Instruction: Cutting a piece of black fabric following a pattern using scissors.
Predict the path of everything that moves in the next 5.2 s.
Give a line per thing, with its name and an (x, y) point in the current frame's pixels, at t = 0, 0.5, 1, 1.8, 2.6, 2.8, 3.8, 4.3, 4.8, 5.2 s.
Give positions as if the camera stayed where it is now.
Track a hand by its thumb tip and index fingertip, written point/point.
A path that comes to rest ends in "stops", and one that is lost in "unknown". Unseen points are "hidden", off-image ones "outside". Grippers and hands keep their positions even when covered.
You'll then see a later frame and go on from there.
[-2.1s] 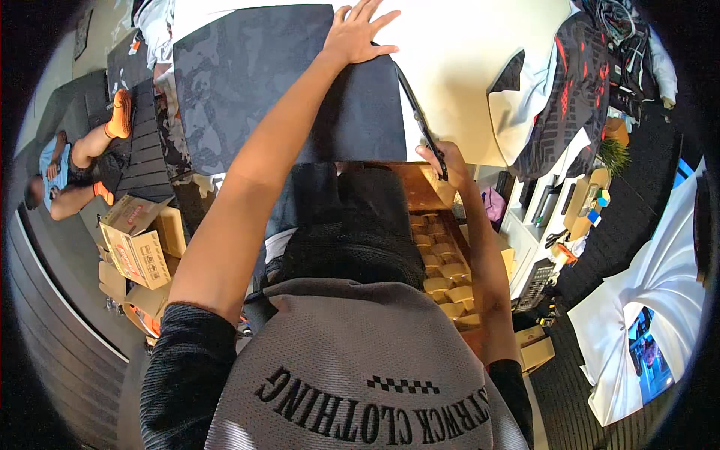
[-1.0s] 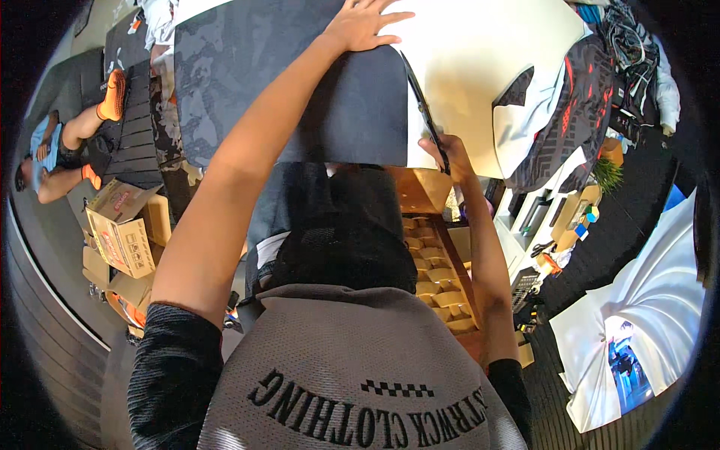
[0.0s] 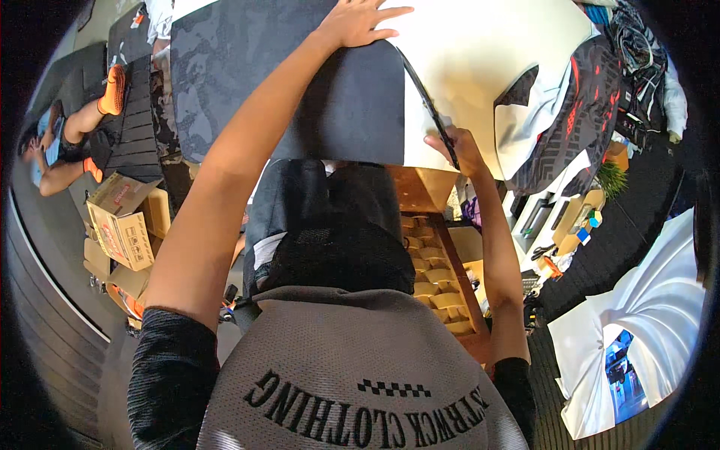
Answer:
large black scissors: (431, 107) (435, 103) (435, 102) (433, 92) (433, 88) (436, 90) (441, 86) (444, 85) stops
right hand: (429, 141)/(448, 153) (434, 140)/(455, 149) (437, 139)/(455, 146) (438, 132)/(456, 138) (441, 127)/(457, 126) (442, 129)/(462, 129) (452, 121)/(475, 122) (458, 122)/(480, 123) (456, 125)/(479, 124) (465, 121)/(484, 117)

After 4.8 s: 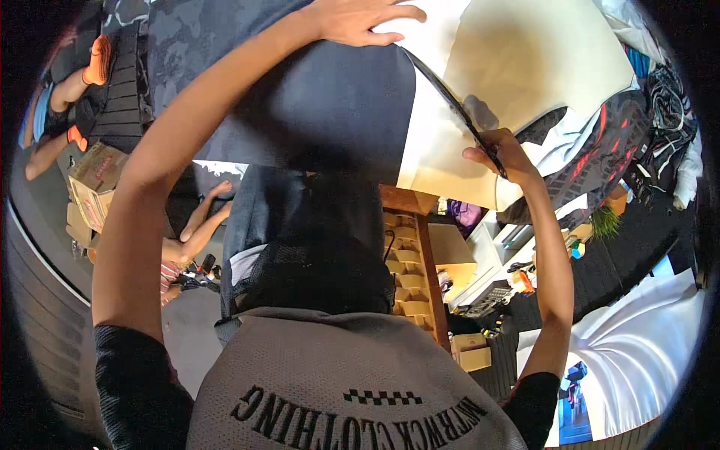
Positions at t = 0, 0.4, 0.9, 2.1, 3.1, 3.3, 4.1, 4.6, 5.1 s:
large black scissors: (459, 109) (462, 103) (460, 92) (460, 81) (460, 84) (462, 85) (457, 87) (450, 90) (450, 90)
left hand: (403, 44)/(418, 23) (396, 63)/(428, 21) (391, 67)/(422, 24) (394, 67)/(421, 29) (396, 64)/(423, 38) (397, 66)/(420, 31) (393, 65)/(429, 19) stops
right hand: (463, 157)/(488, 160) (473, 155)/(495, 153) (478, 149)/(496, 140) (474, 135)/(506, 127) (472, 137)/(498, 128) (473, 143)/(494, 131) (464, 145)/(490, 136) (457, 140)/(484, 140) (453, 141)/(483, 138)

